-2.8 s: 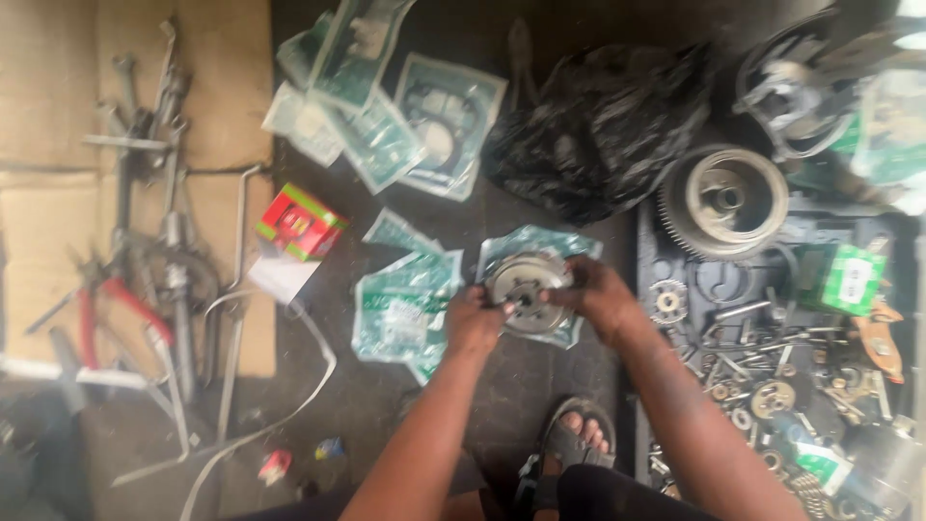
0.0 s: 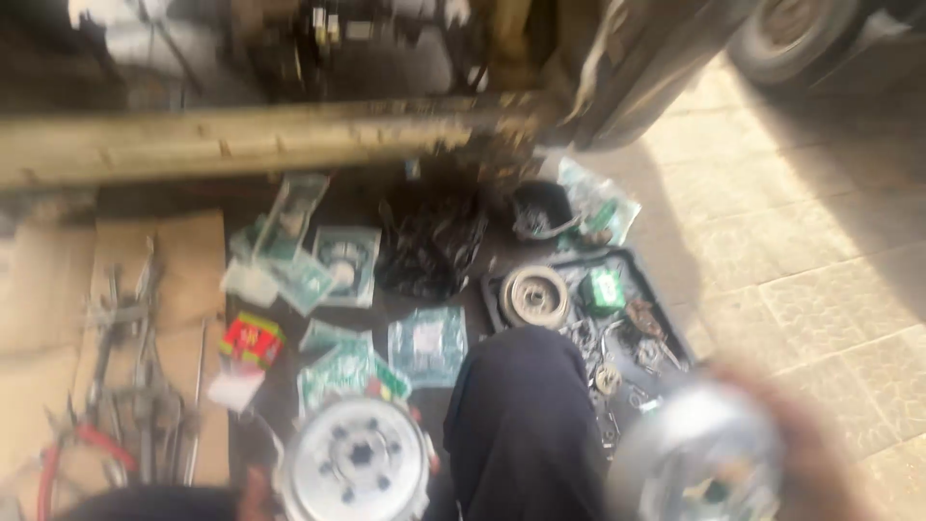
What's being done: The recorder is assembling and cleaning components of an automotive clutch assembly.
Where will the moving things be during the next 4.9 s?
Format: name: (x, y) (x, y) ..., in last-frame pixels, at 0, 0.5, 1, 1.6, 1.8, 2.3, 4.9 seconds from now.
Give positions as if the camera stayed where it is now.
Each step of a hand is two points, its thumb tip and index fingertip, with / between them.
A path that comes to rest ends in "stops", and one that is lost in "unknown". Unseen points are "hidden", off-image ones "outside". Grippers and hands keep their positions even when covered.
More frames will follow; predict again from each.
round clutch hub with stacked friction plates: hidden (403, 499) (444, 520) outside outside outside hidden
silver slotted clutch housing: (699, 460) (645, 517) (691, 520) outside outside outside hidden
right hand: (732, 394)/(693, 385) outside/(666, 439) outside/(719, 443) outside/(509, 458) outside/(501, 462) outside/(509, 466) unknown

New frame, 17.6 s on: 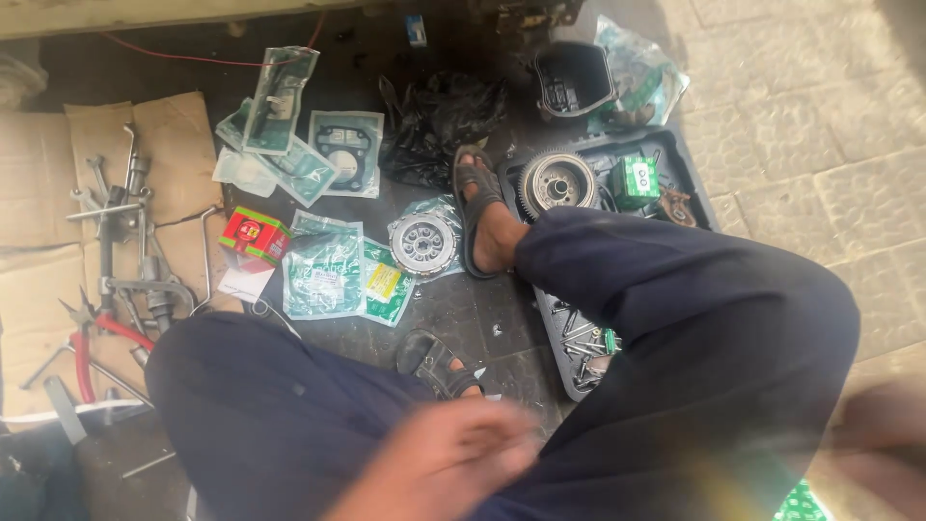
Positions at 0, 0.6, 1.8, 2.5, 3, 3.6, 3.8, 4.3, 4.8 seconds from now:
bunch of dark clutch springs: hidden (454, 433) (375, 373) (272, 434) (414, 367) (425, 279) (428, 260) (433, 224) (429, 226)
gray cotton cleaning rag: hidden outside (420, 447) (424, 451) hidden hidden hidden hidden hidden
left hand: (544, 453)/(560, 424) (428, 378)/(478, 394) (367, 378)/(373, 341) (284, 433)/(283, 409) (431, 381)/(427, 355) (395, 198)/(394, 183) (407, 194)/(403, 184) (435, 224)/(433, 213) (433, 236)/(432, 222)
right hand: (744, 425)/(742, 398) (461, 450)/(466, 396) (424, 494)/(436, 452) (429, 485)/(431, 442) (461, 438)/(469, 391) (484, 242)/(479, 231) (471, 248)/(472, 237) (454, 241)/(452, 229) (451, 225)/(448, 224)

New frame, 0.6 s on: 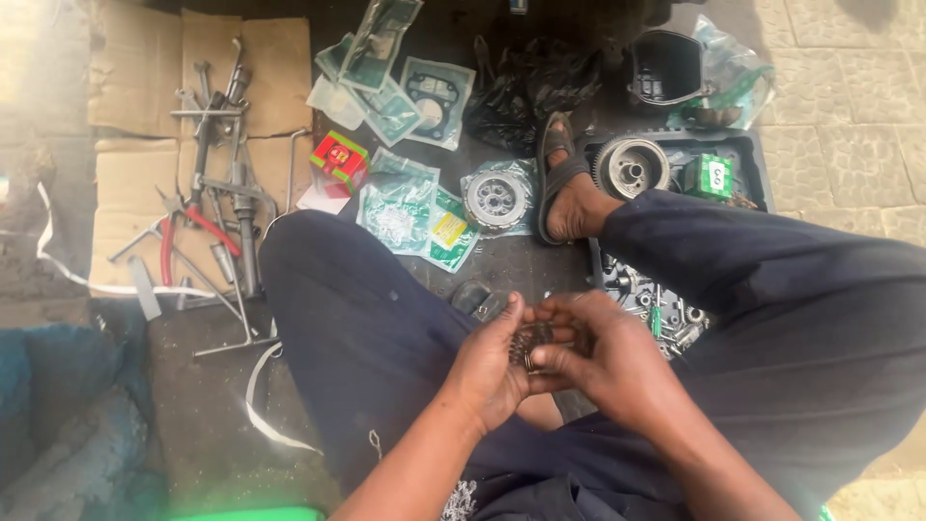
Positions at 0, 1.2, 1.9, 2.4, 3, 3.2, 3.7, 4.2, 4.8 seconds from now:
bunch of dark clutch springs: (530, 344) (466, 280) (357, 327) (512, 274) (502, 213) (499, 200) (495, 173) (493, 174) hidden
gray cotton cleaning rag: (460, 502) (516, 340) (483, 368) hidden hidden hidden hidden hidden hidden
left hand: (509, 294)/(552, 315) (459, 283)/(466, 252) (370, 327)/(366, 308) (531, 285)/(522, 267) (471, 139)/(470, 125) (482, 137)/(478, 127) (498, 173)/(497, 163) (496, 184)/(495, 171) (500, 191)/(491, 189)
right hand: (540, 356)/(544, 313) (514, 382)/(526, 349) (484, 399)/(488, 363) (540, 347)/(550, 308) (538, 199)/(535, 188) (521, 205)/(523, 195) (510, 194)/(508, 183) (513, 176)/(509, 176) (523, 219)/(526, 205)

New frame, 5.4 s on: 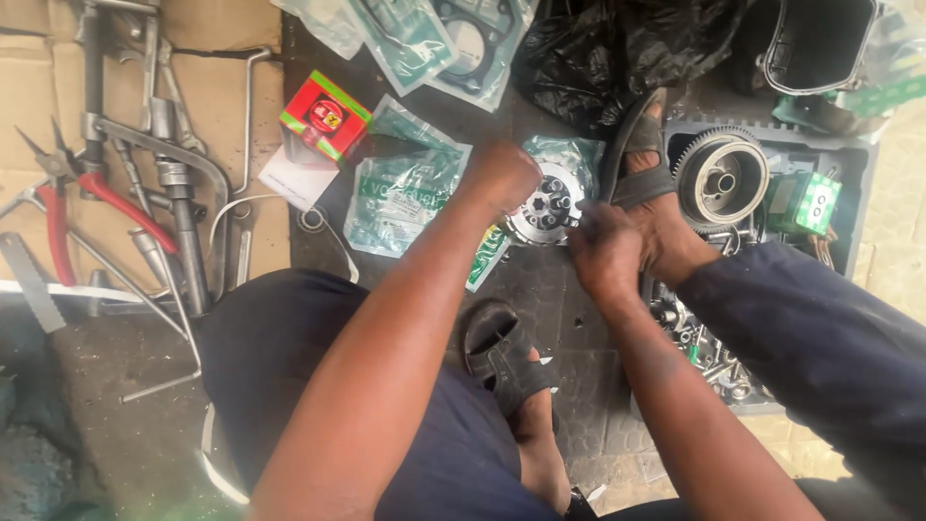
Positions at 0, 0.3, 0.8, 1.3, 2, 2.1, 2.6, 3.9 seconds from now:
left hand: (533, 178)/(533, 183) (544, 192)/(540, 176) (561, 193)/(543, 186) (531, 183)/(538, 165) (546, 194)/(548, 173) (541, 188)/(540, 173) (533, 197)/(536, 190) (563, 239)/(543, 206)
right hand: (572, 231)/(578, 206) (564, 224)/(565, 213) (575, 192)/(567, 184) (570, 216)/(571, 201) (563, 189)/(563, 172) (562, 186)/(562, 177) (552, 195)/(554, 178) unknown

